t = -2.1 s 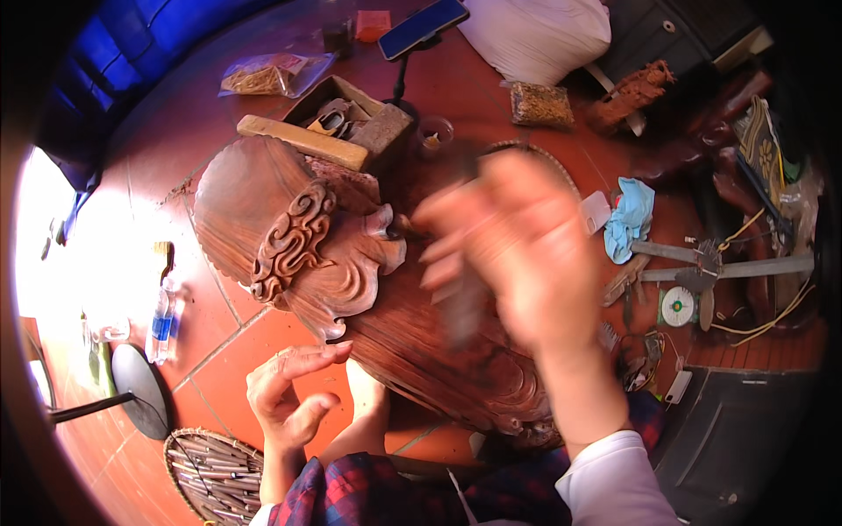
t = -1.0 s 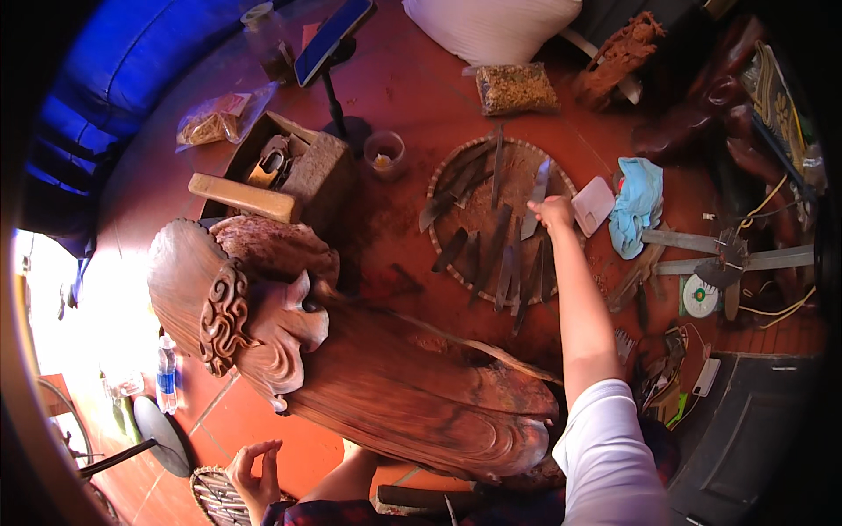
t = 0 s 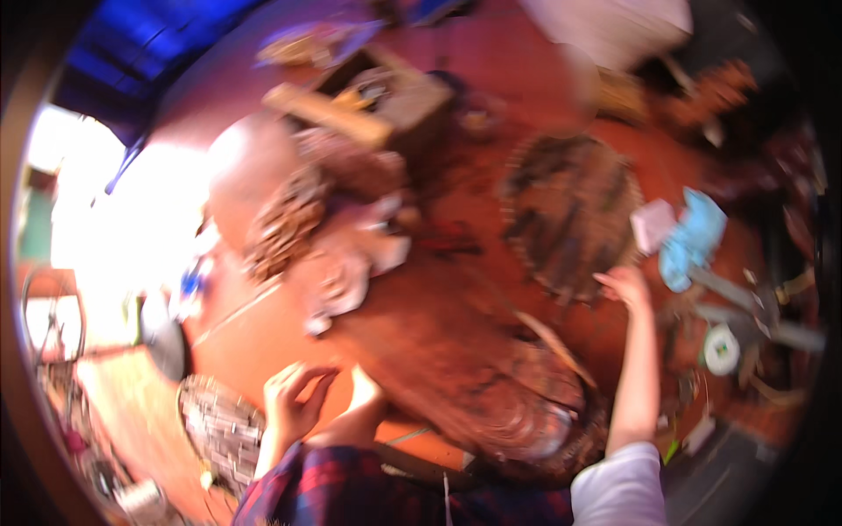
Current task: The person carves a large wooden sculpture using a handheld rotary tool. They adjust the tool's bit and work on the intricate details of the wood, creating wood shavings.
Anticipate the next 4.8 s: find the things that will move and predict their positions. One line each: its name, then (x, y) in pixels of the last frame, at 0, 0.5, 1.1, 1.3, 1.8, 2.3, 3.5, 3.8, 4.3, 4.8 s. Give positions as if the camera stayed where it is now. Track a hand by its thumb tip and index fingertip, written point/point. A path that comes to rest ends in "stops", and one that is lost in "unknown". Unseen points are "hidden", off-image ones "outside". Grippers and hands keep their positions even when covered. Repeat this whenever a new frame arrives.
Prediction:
left hand: (329, 379)/(330, 374) (327, 367)/(326, 357) (324, 366)/(328, 360) (330, 366)/(333, 361) (369, 380)/(361, 293) (290, 378)/(301, 370) (359, 354)/(347, 298) (360, 391)/(377, 365) (298, 369)/(311, 348) (327, 370)/(335, 349)
right hand: (594, 274)/(606, 282) (621, 267)/(626, 274) (450, 352)/(462, 273) (447, 345)/(464, 268) (462, 347)/(464, 277) (672, 434)/(671, 411) (626, 454)/(620, 439) (645, 447)/(638, 433) (671, 479)/(650, 485) unknown

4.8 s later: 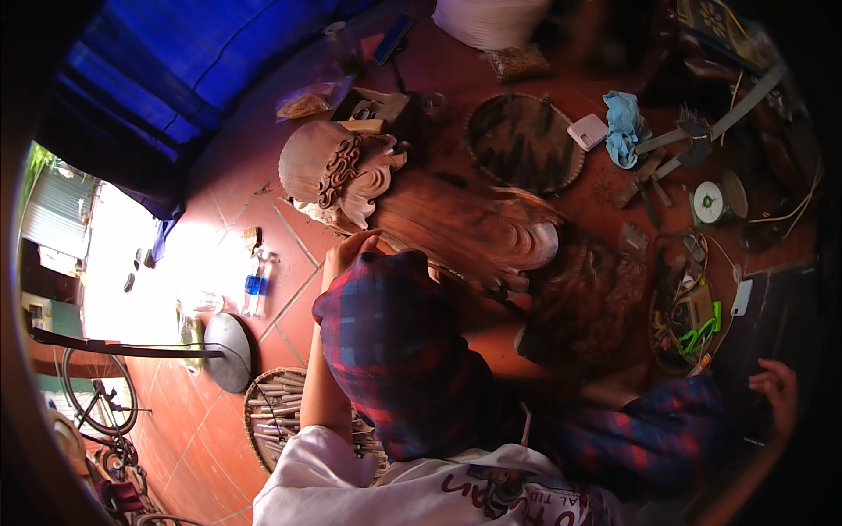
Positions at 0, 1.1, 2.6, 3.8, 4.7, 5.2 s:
left hand: (373, 236)/(376, 233) (305, 215)/(315, 214) (315, 195)/(323, 192) (439, 299)/(442, 311) (456, 310)/(439, 294) (456, 306)/(451, 305)
right hand: (768, 382)/(768, 362) (700, 272)/(693, 265) (625, 260)/(604, 261) (631, 249)/(611, 252) (580, 267)/(580, 247) (574, 247)/(577, 229)

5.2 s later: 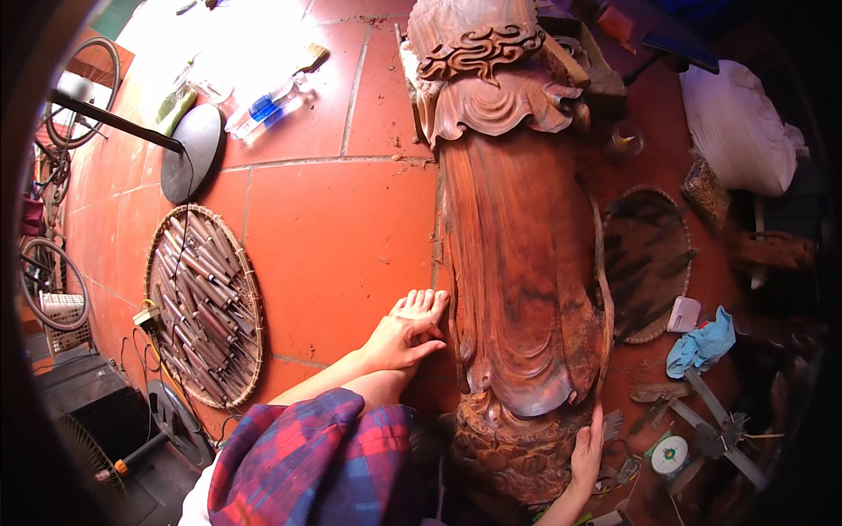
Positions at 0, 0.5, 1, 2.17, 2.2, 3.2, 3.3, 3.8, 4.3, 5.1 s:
left hand: (439, 348)/(435, 338) (439, 348)/(445, 305) (439, 340)/(435, 332) (434, 338)/(430, 335) (434, 338)/(431, 335) (439, 342)/(436, 336) (441, 341)/(438, 337) (437, 340)/(433, 335) (440, 339)/(434, 334) (434, 349)/(432, 342)

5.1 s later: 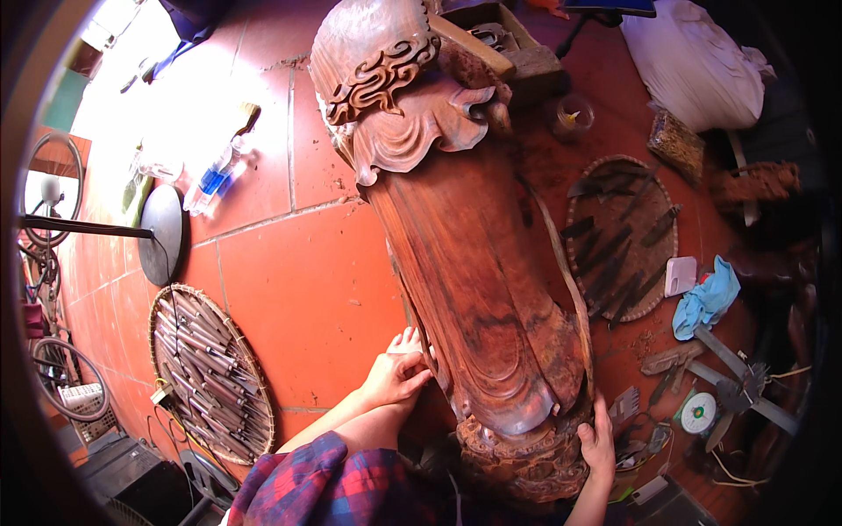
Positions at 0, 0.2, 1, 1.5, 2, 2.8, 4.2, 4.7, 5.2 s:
rotary tool handpiece: (662, 387) (662, 387) (662, 387) (662, 387) (662, 373) (685, 449) (610, 488) (638, 483) (660, 489)
small metal rotary bit: hidden hidden hidden hidden hidden (703, 413) (641, 485) (658, 479) (672, 481)
left hand: (426, 374)/(423, 367) (429, 372)/(426, 366) (339, 320)/(346, 306) (509, 489)/(551, 464) (582, 488)/(595, 474) (668, 465)/(632, 459) (593, 503)/(579, 499) (620, 499)/(601, 495) (642, 503)/(620, 504)
right hand: (581, 427)/(595, 385) (580, 424)/(596, 382) (590, 387)/(584, 362) (649, 454)/(655, 449) (648, 374)/(659, 370) (619, 468)/(651, 441) (636, 493)/(642, 482) (659, 478)/(662, 474) (670, 483)/(675, 479)

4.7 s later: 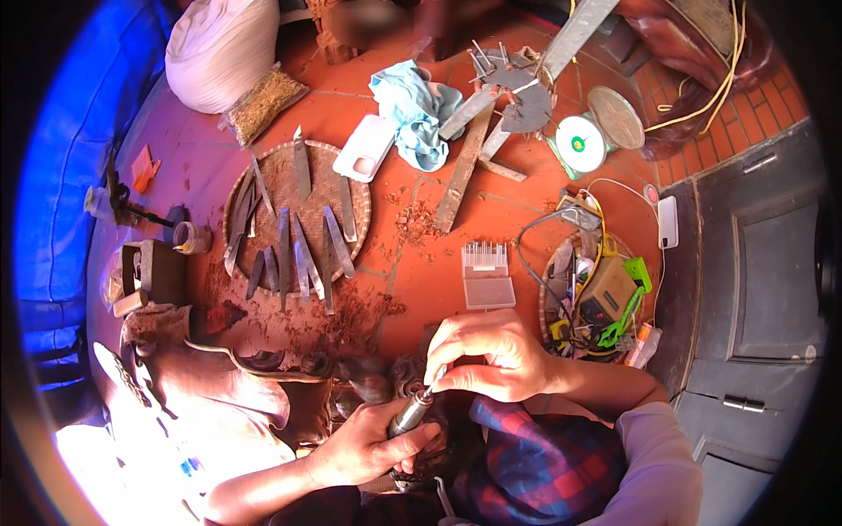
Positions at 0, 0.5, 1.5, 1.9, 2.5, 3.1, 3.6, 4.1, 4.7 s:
rotary tool handpiece: (409, 416) (399, 423) (403, 397) (369, 434) (369, 454) (355, 419) (352, 410) (345, 413) (335, 411)
small metal rotary bit: (432, 388) (430, 387) (425, 355) (390, 357) (477, 291) (544, 234) (483, 260) (492, 261) (551, 131)
left hand: (436, 434)/(428, 438) (426, 438)/(428, 446) (423, 398)/(425, 411) (379, 404)/(398, 437) (368, 401)/(398, 441) (375, 421)/(382, 430) (373, 415)/(370, 433) (365, 417)/(372, 428) (350, 412)/(357, 423)
right hand: (437, 382)/(434, 376) (437, 387)/(431, 380) (435, 330)/(423, 337) (452, 329)/(371, 327) (399, 334)/(404, 371) (577, 207)/(550, 192) (480, 260)/(488, 256) (490, 261)/(499, 253) (558, 129)/(565, 135)

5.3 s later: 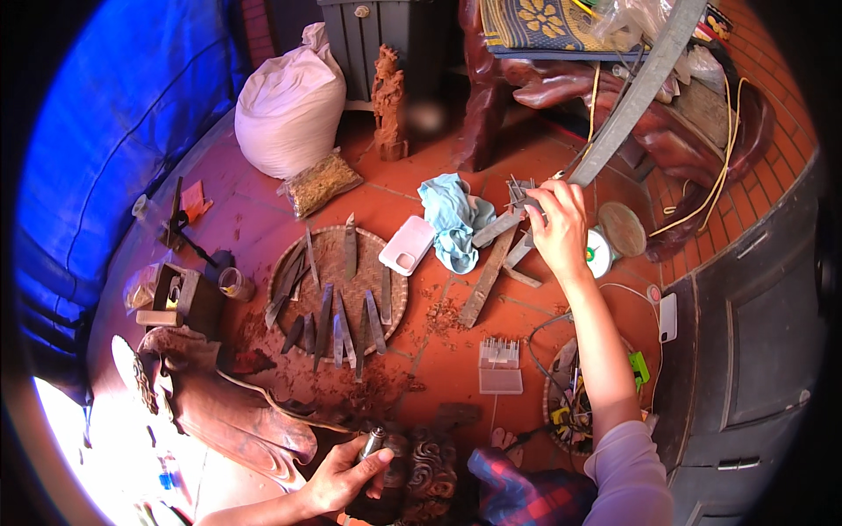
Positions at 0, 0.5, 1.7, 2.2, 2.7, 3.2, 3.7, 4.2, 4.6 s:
rotary tool handpiece: (371, 448) (367, 448) (367, 448) (374, 448) (374, 447) (382, 448) (396, 450) stops
small metal rotary bit: hidden hidden (563, 253) (563, 243) (557, 243) (565, 224) hidden hidden hidden
left hand: (387, 451)/(385, 467) (384, 452)/(385, 464) (381, 448)/(379, 470) (386, 441)/(387, 460) (389, 447)/(384, 466) (401, 452)/(397, 461) (416, 458)/(405, 462) (413, 458)/(404, 466) (414, 458)/(413, 455)
right hand: (533, 207)/(535, 194) (565, 222)/(568, 214) (569, 258)/(559, 259) (574, 238)/(569, 240) (565, 245)/(561, 245) (575, 216)/(571, 219) (556, 257)/(543, 243) (512, 230)/(524, 213) (519, 223)/(521, 213)

